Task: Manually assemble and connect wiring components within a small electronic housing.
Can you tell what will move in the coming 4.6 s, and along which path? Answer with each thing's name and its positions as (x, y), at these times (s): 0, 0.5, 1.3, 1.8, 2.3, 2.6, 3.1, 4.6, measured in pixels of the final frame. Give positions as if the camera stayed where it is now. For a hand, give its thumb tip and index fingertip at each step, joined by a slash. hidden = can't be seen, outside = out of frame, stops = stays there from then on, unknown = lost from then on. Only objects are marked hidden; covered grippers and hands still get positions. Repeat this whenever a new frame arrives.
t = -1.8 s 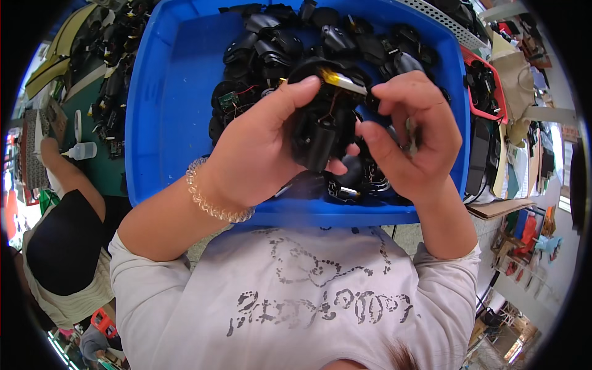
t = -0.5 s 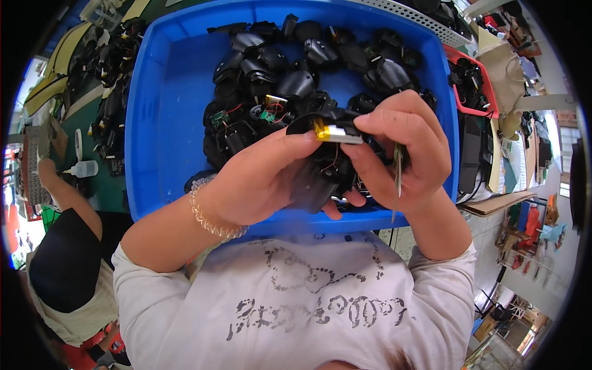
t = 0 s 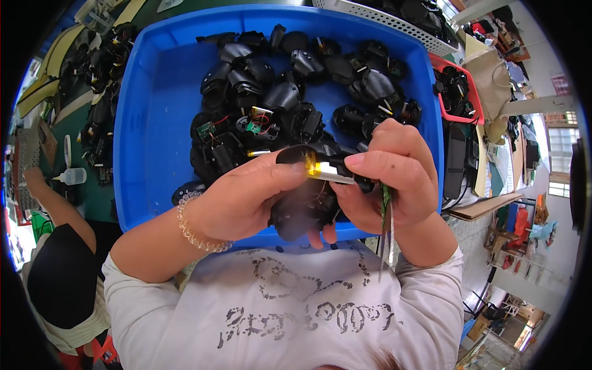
black plastic housing with battery: (310, 190) (310, 193) (315, 166) (310, 156) (312, 155) (315, 166) (311, 168) (303, 173)
green-handled thread snips: (386, 220) (393, 216) (354, 153) (355, 139) (355, 137) (362, 148) (359, 156) (365, 169)
left hand: (306, 163)/(341, 177) (303, 159)/(341, 180) (320, 132)/(336, 122) (318, 125)/(324, 119) (323, 123)/(320, 119) (337, 146)/(335, 138) (340, 147)/(339, 141) (336, 152)/(339, 152)
right hand: (338, 174)/(349, 163) (335, 171)/(354, 157) (330, 142)/(341, 137) (328, 129)/(337, 125) (331, 131)/(341, 126) (337, 139)/(352, 137) (333, 143)/(348, 142) (335, 171)/(350, 156)

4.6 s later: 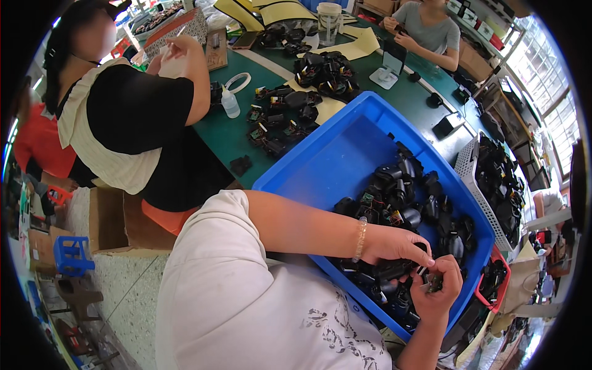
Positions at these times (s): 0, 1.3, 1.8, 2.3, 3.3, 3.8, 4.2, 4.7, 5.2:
black plastic housing with battery: (403, 265) (404, 263) (403, 264) (407, 259) (406, 258) (402, 263) (408, 263) (421, 254) (344, 206)
green-handled thread snips: (434, 282) (435, 286) (430, 284) (437, 280) (437, 276) (437, 277) (438, 283) (449, 264) (381, 200)
left hand: (432, 264)/(426, 267) (432, 259)/(428, 263) (431, 262)/(428, 265) (435, 251)/(433, 254) (435, 247)/(434, 249) (431, 255)/(428, 256) (434, 254)/(434, 256) (447, 232)/(446, 235) (363, 173)/(372, 184)
right hand: (417, 275)/(433, 271) (419, 271)/(432, 267) (420, 269)/(428, 265) (426, 262)/(436, 258) (429, 258)/(435, 253) (425, 263)/(430, 266) (432, 264)/(436, 267) (440, 248)/(448, 235) (364, 189)/(372, 191)

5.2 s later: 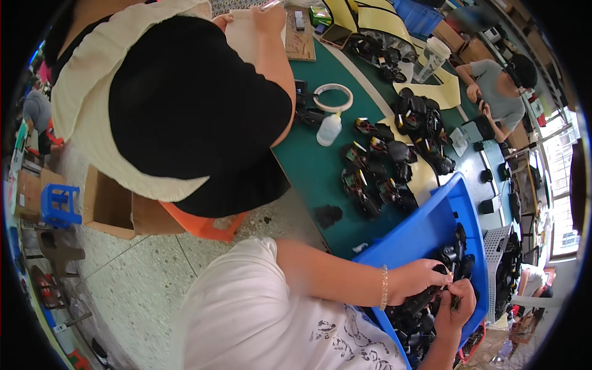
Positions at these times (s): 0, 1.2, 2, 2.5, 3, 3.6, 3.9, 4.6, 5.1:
black plastic housing with battery: (426, 294) (410, 264) (404, 259) (399, 259) (410, 280) (435, 325) (440, 321) (431, 330) (430, 331)
green-handled thread snips: (455, 302) (451, 259) (447, 252) (435, 260) (434, 285) (449, 336) (453, 331) (452, 335) (458, 331)
left hand: (453, 277)/(451, 282) (433, 243)/(433, 254) (424, 239)/(425, 244) (419, 258)/(418, 249) (429, 287)/(429, 278) (449, 333)/(448, 328) (448, 328)/(447, 321) (442, 337)/(440, 335) (448, 333)/(446, 331)
right hand: (446, 287)/(450, 291) (432, 253)/(438, 257) (432, 247)/(432, 252) (420, 255)/(421, 261) (424, 280)/(423, 287) (450, 332)/(443, 329) (453, 325)/(447, 327) (450, 336)/(444, 335) (460, 334)/(449, 328)

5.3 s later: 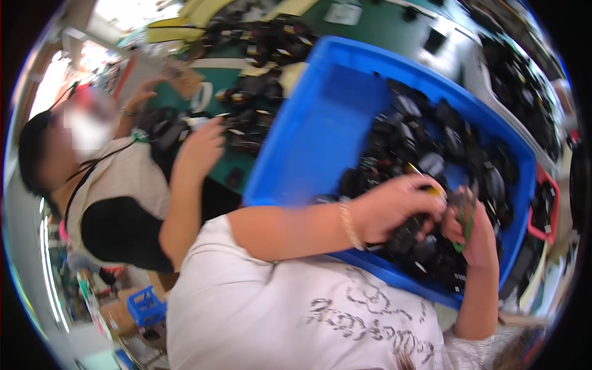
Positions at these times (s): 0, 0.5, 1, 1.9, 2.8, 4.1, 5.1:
black plastic housing with battery: (413, 220) (409, 199) (412, 203) (416, 210) (421, 217) (416, 225) (429, 223)
green-handled thread snips: (464, 217) (453, 200) (447, 202) (445, 209) (532, 204) hidden hidden
black foam tape strip: (454, 200) hidden hidden (447, 194) (532, 184) hidden hidden
left hand: (441, 203)/(443, 201) (428, 174)/(427, 173) (434, 181)/(434, 172) (437, 202)/(438, 190) (435, 203)/(440, 197) (445, 215)/(446, 207) (458, 222)/(456, 216)
right hand: (480, 198)/(455, 205) (456, 210)/(443, 200) (450, 213)/(439, 208) (450, 215)/(443, 221) (529, 203)/(526, 209) (531, 224)/(536, 199) (531, 218)/(539, 194)

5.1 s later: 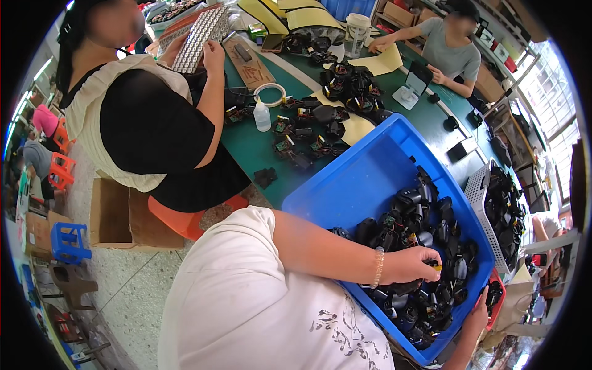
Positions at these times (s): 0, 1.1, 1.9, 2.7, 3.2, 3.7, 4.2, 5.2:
black plastic housing with battery: (416, 276) (417, 277) (419, 274) (415, 270) (412, 274) (412, 274) (417, 272) (368, 222)
green-handled thread snips: hidden hidden hidden (444, 285) (445, 284) (441, 281) (435, 279) (392, 212)
left hand: (439, 278)/(436, 275) (438, 279)/(436, 275) (439, 277)/(437, 273) (438, 268)/(437, 265) (436, 272)/(434, 269) (435, 269)/(432, 266) (436, 268)/(434, 264) (383, 201)/(385, 197)
right hand: (477, 303)/(490, 286) (478, 308)/(490, 287) (481, 307)/(495, 293) (435, 273)/(437, 275) (437, 272)/(438, 275) (426, 272)/(436, 271) (427, 269)/(434, 266) (377, 203)/(383, 202)

